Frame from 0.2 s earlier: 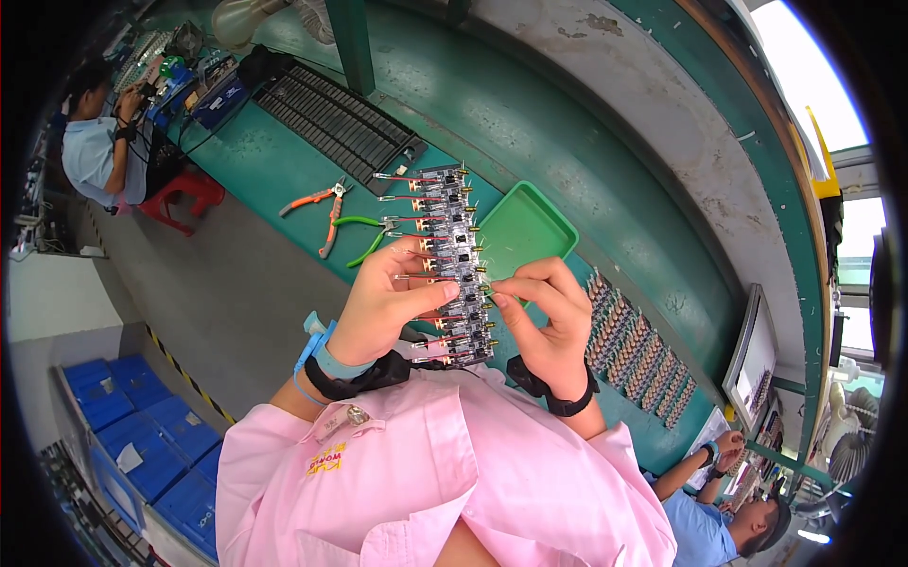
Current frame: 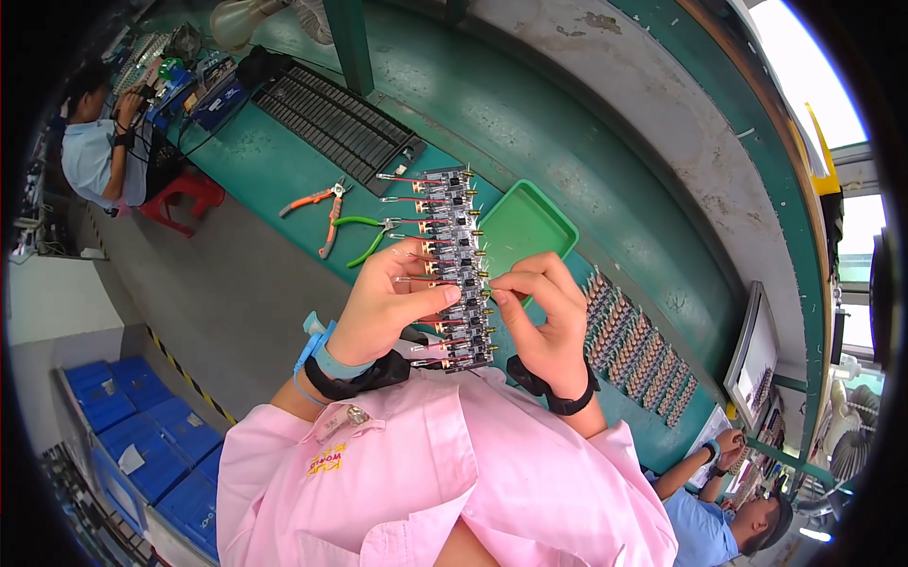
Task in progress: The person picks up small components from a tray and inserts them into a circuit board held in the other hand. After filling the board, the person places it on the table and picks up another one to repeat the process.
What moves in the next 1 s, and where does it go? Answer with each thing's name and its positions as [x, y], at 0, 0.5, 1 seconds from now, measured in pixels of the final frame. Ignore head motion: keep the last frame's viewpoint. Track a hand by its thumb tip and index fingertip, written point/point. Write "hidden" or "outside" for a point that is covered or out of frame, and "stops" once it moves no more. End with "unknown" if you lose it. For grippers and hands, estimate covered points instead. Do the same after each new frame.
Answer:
circuit board strip with red wires: [455, 268] [424, 256] [397, 255]
left hand: [454, 286]/[455, 253] [423, 277]/[425, 239] [396, 267]/[398, 237]
right hand: [501, 292]/[500, 282] [499, 271]/[497, 263] [475, 294]/[475, 287]

